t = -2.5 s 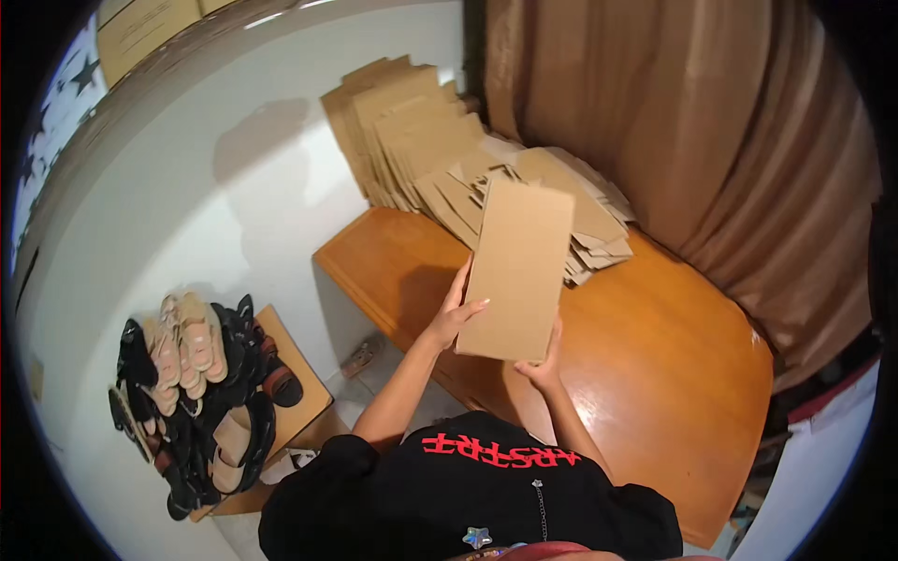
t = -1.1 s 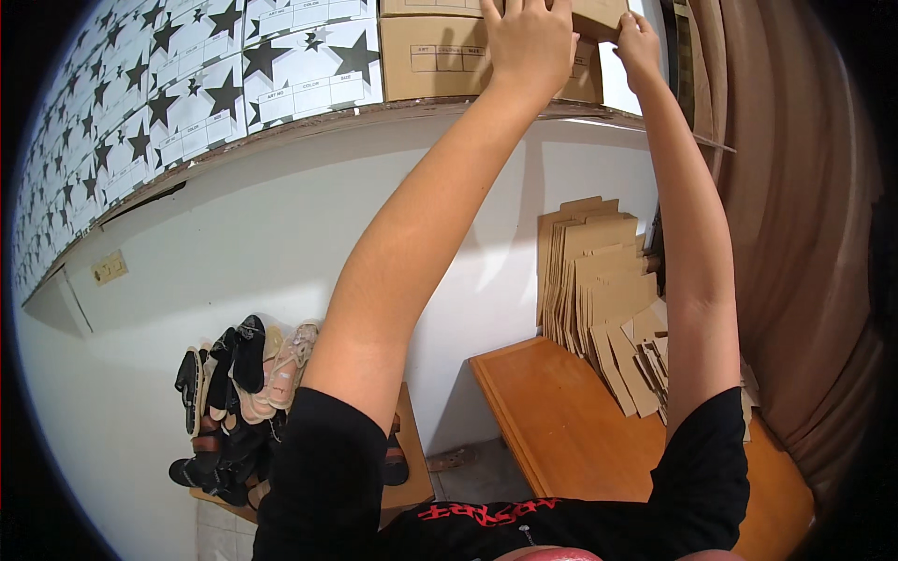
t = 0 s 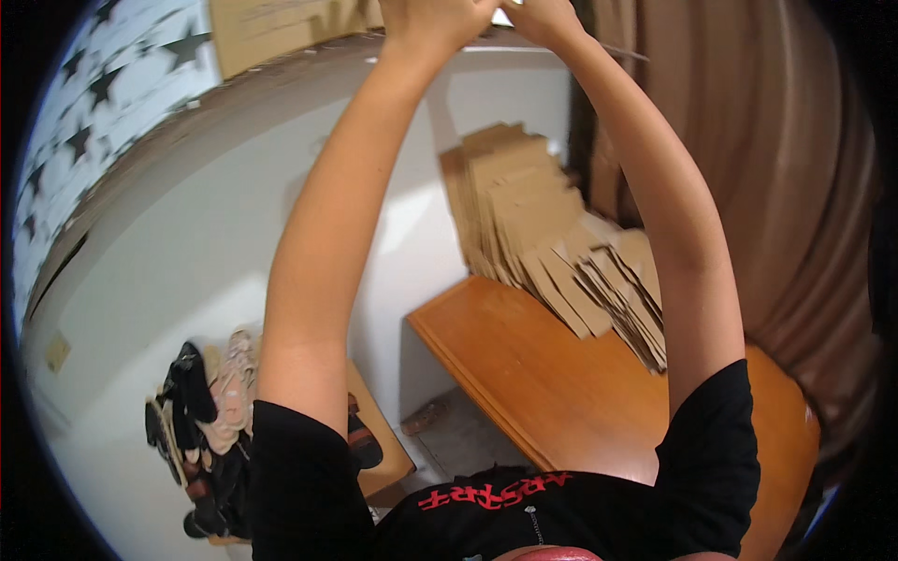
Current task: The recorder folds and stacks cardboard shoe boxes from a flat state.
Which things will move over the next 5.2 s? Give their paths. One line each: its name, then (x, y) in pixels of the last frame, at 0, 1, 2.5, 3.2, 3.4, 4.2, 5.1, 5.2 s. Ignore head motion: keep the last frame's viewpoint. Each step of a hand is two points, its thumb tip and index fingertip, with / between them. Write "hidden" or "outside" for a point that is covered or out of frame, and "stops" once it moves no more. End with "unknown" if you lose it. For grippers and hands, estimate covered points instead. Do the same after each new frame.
brown cardboard shoe box: (640, 261) (658, 287) (724, 344) (698, 426) (693, 435) (664, 440) (661, 447) (661, 447)
left hand: outside (647, 321)/(642, 303) (670, 330)/(683, 320) (686, 367)/(702, 371) (688, 381)/(697, 384) (636, 455)/(632, 411) (632, 466)/(636, 406) (632, 466)/(637, 406)
right hand: outside (658, 336)/(672, 320) (723, 412)/(740, 411) (732, 463)/(728, 467) (734, 464)/(728, 475) (709, 484)/(702, 486) (707, 472)/(732, 453) (707, 472)/(732, 451)

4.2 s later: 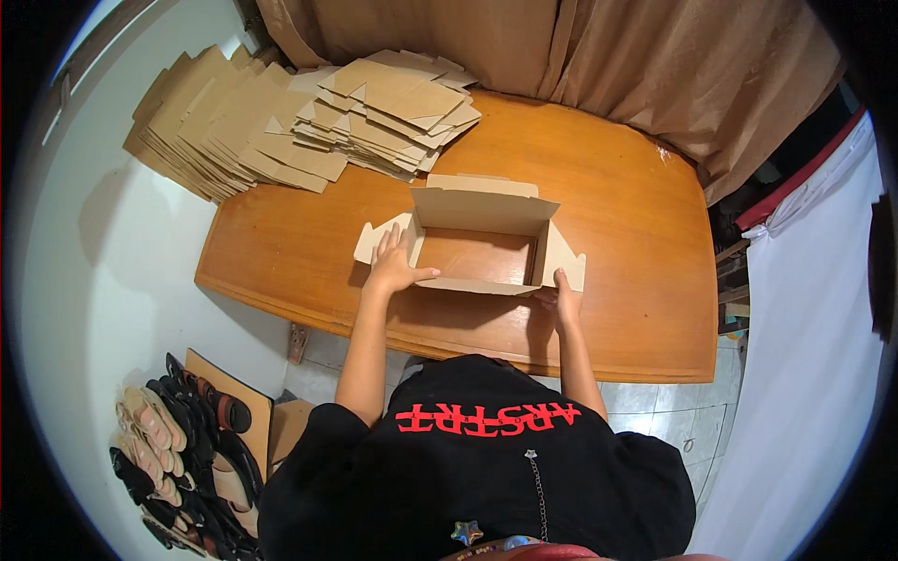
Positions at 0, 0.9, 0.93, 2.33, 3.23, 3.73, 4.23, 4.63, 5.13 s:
left hand: (434, 277)/(405, 233) (440, 288)/(409, 226) (440, 288)/(409, 225) (479, 290)/(486, 255) (413, 233)/(401, 211) (439, 255)/(432, 225) (455, 296)/(449, 251) (419, 313)/(442, 262) (419, 290)/(440, 248)
right hand: (559, 270)/(557, 272) (547, 257)/(569, 226) (548, 257)/(567, 225) (584, 267)/(573, 265) (507, 258)/(552, 233) (505, 250)/(546, 224) stops

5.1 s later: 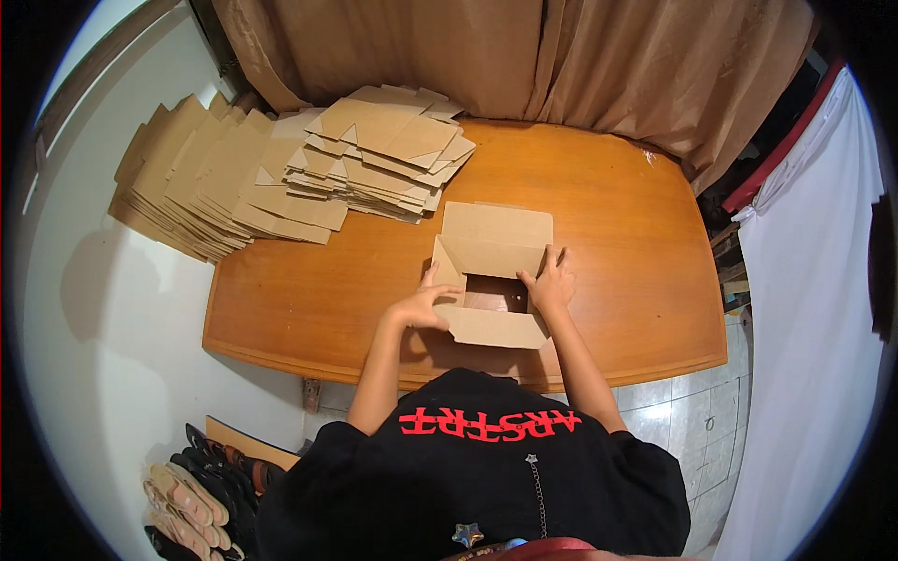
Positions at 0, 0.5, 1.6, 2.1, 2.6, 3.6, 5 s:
brown cardboard shoe box: (494, 278) (494, 278) (493, 277) (496, 276) (495, 278) (498, 264) (459, 258)
left hand: (446, 332)/(457, 287) (468, 300)/(438, 246) (471, 295)/(442, 244) (480, 277)/(474, 239) (432, 348)/(426, 279) (453, 278)/(428, 264) (503, 335)/(514, 319)
right hand: (523, 275)/(551, 247) (519, 282)/(550, 246) (523, 283)/(552, 247) (533, 285)/(552, 249) (553, 299)/(565, 267) (536, 285)/(565, 264) (511, 278)/(532, 268)

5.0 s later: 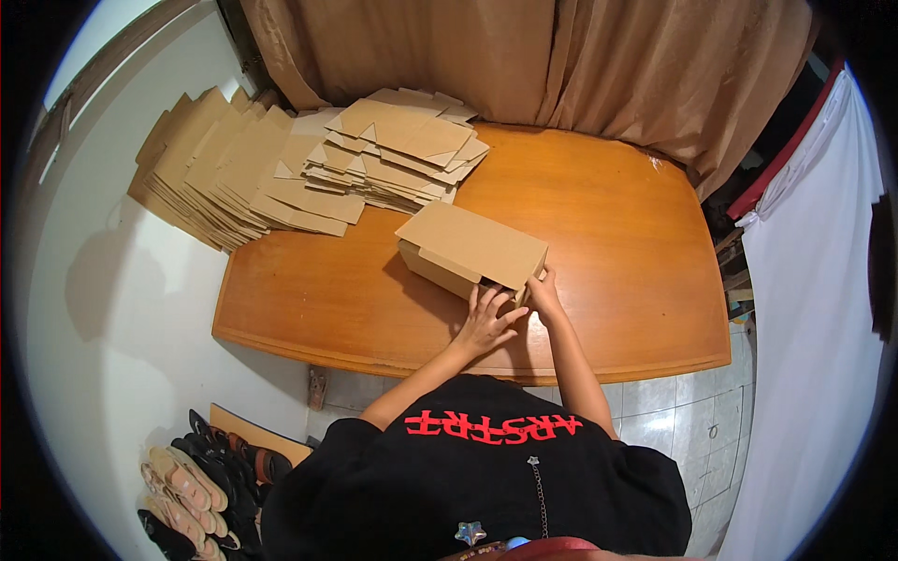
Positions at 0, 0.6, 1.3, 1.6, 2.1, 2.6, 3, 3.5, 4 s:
brown cardboard shoe box: (471, 252) (480, 249) (489, 247) (476, 262) (427, 272) (265, 156) hidden hidden hidden
left hand: (512, 328)/(524, 310) (452, 269)/(406, 231) (455, 269)/(442, 248) (444, 262)/(420, 243) (437, 314)/(417, 306) (312, 273)/(246, 243) unknown
right hand: (521, 273)/(541, 265) (526, 278)/(548, 254) (513, 289)/(524, 271) (515, 308)/(518, 282) (477, 307)/(475, 286) (348, 250)/(355, 172) unknown

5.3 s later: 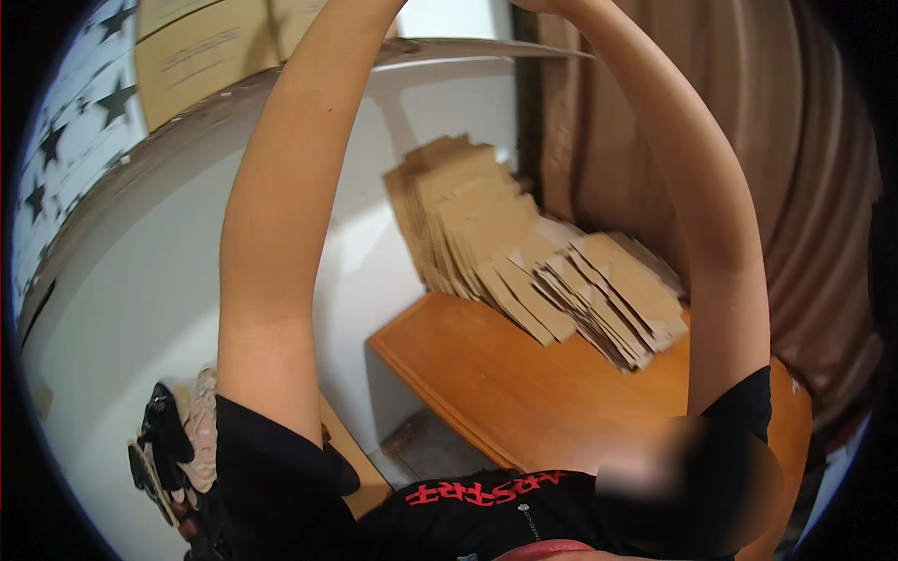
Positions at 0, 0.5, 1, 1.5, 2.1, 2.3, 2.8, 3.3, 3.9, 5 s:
brown cardboard shoe box: (627, 280) (627, 280) (628, 283) (623, 281) (629, 289) (629, 295) (669, 325) (685, 423) (660, 434) (648, 437)
left hand: outside (652, 241)/(649, 213) (631, 323)/(629, 328) (628, 309)/(627, 309) (627, 332)/(623, 315) (630, 354)/(632, 333) (622, 384)/(626, 370) (642, 409)/(642, 398) (615, 413)/(612, 403) (605, 451)/(601, 397)
right hand: outside (675, 281)/(676, 251) (650, 354)/(658, 337) (645, 337)/(647, 335) (642, 340)/(653, 323) (647, 345)/(657, 325) (683, 377)/(682, 377) (683, 462)/(701, 465) (717, 458)/(734, 448) (698, 459)/(712, 434)

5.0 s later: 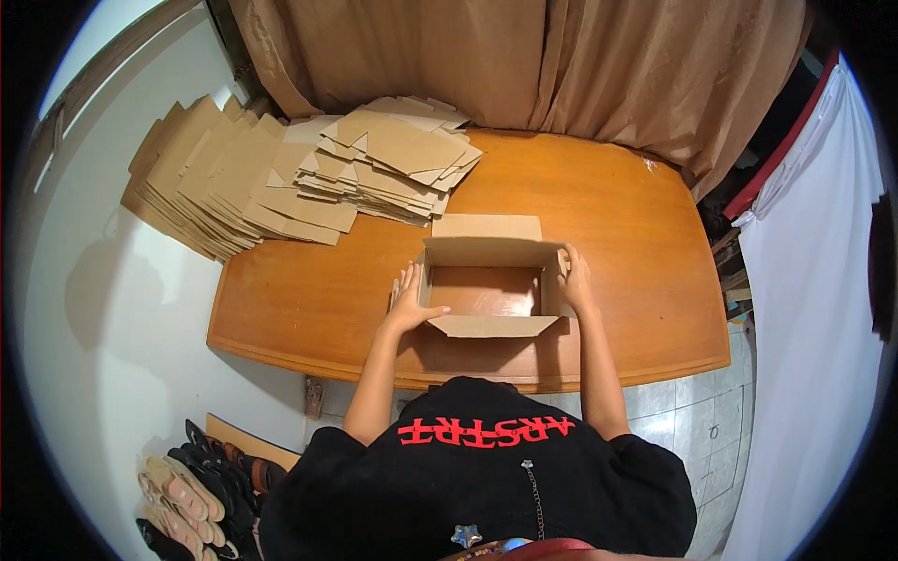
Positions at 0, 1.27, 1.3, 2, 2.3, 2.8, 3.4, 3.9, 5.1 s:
left hand: (448, 315)/(414, 264) (473, 350)/(470, 291) (473, 349)/(469, 292) (407, 288)/(378, 267) (454, 298)/(439, 265) (473, 326)/(458, 289) (477, 330)/(458, 289) (468, 315)/(457, 285) (456, 294)/(438, 286)
right hand: (562, 277)/(562, 247) (536, 285)/(542, 265) (533, 285)/(542, 261) (519, 290)/(555, 257) (518, 289)/(566, 256) (519, 288)/(566, 258) (519, 291)/(567, 260) (541, 268)/(565, 260) (552, 283)/(576, 273)

